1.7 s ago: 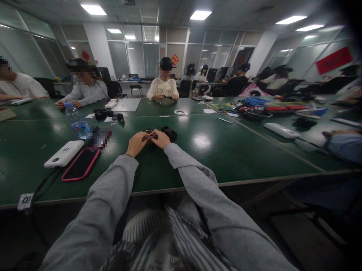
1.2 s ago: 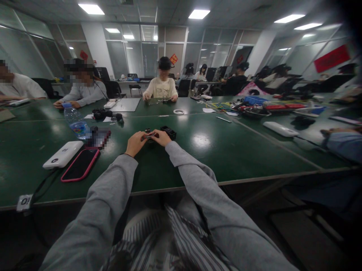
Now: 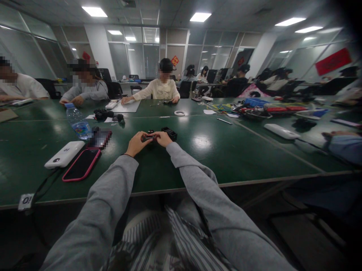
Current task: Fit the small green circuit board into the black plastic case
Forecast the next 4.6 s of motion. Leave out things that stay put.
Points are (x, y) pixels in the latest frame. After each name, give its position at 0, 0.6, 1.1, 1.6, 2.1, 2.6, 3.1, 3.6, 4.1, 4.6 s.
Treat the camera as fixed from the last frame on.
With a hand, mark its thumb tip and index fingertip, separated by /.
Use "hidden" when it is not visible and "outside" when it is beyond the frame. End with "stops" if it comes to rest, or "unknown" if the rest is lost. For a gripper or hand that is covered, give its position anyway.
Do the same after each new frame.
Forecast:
left hand: (151, 140)/(148, 136) (151, 140)/(148, 136) (151, 140)/(148, 137) (150, 140)/(149, 136) (149, 140)/(149, 137) (148, 140)/(149, 136) (151, 141)/(149, 136) (148, 140)/(149, 135) (140, 134)/(142, 132) (144, 138)/(140, 131)
right hand: (159, 138)/(150, 134) (158, 138)/(150, 134) (158, 138)/(150, 134) (158, 137)/(151, 134) (159, 137)/(151, 134) (159, 137)/(151, 134) (159, 137)/(151, 134) (159, 138)/(152, 134) (150, 143)/(145, 135) (165, 128)/(160, 124)

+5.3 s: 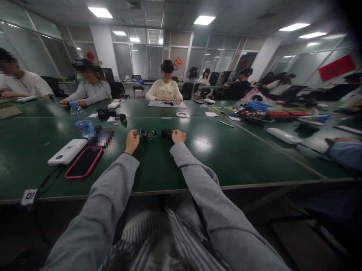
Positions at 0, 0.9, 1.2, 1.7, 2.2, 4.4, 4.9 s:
small green circuit board: (147, 135) (147, 135) (147, 135) (148, 135) (149, 135) hidden (282, 148)
black plastic case: (169, 135) (171, 134) (171, 138) (213, 146) (278, 157) stops
left hand: (138, 136)/(137, 131) (138, 136)/(137, 131) (139, 136)/(138, 132) (143, 135)/(141, 130) (145, 138)/(142, 130) (150, 141)/(152, 138) (151, 143)/(153, 139)
right hand: (174, 131)/(173, 132) (177, 128)/(179, 129) (175, 142)/(177, 134) unknown

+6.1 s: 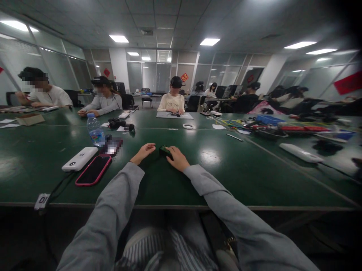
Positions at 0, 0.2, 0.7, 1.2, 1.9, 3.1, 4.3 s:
right hand: (168, 157)/(166, 148) (159, 157)/(161, 146) (161, 158)/(162, 149) (160, 156)/(165, 145) (166, 150)/(167, 146) (166, 149)/(168, 146) (165, 153)/(168, 146)

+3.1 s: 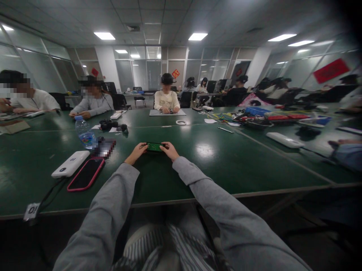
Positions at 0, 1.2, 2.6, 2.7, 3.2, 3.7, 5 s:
right hand: (160, 147)/(162, 144) (159, 151)/(161, 143) (156, 151)/(156, 145) (156, 154)/(156, 145) (158, 148)/(158, 145) (158, 147)/(159, 146) (161, 150)/(159, 145)

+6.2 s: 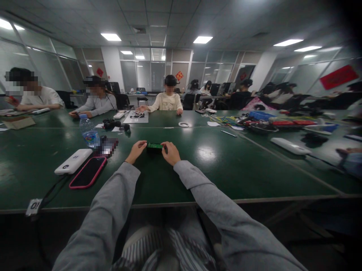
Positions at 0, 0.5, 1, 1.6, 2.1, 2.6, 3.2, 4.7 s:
right hand: (164, 148)/(161, 145) (163, 150)/(160, 146) (162, 151)/(159, 147) (158, 156)/(161, 144) stops

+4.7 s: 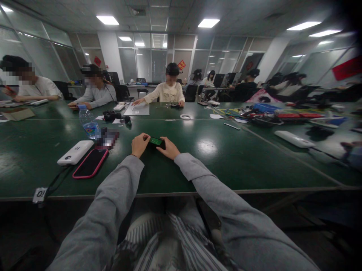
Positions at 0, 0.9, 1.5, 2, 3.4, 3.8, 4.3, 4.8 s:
small green circuit board: (155, 141) (155, 140) (154, 138) (147, 138) (148, 140) (138, 131) (142, 134) (142, 133)
black plastic case: (158, 144) (158, 143) (159, 143) (161, 141) (164, 137) stops
left hand: (151, 137)/(150, 138) (149, 136)/(149, 136) (147, 132)/(147, 132) (140, 133)/(140, 133) (153, 145)/(147, 132) (134, 127)/(143, 129) (135, 128)/(147, 133) (134, 128)/(144, 132)
right hand: (158, 148)/(160, 138) (158, 148)/(159, 138) (159, 148)/(161, 139) (162, 145)/(165, 137) (167, 143)/(170, 135) (166, 143)/(170, 137) (165, 141)/(170, 135) (165, 144)/(167, 136)

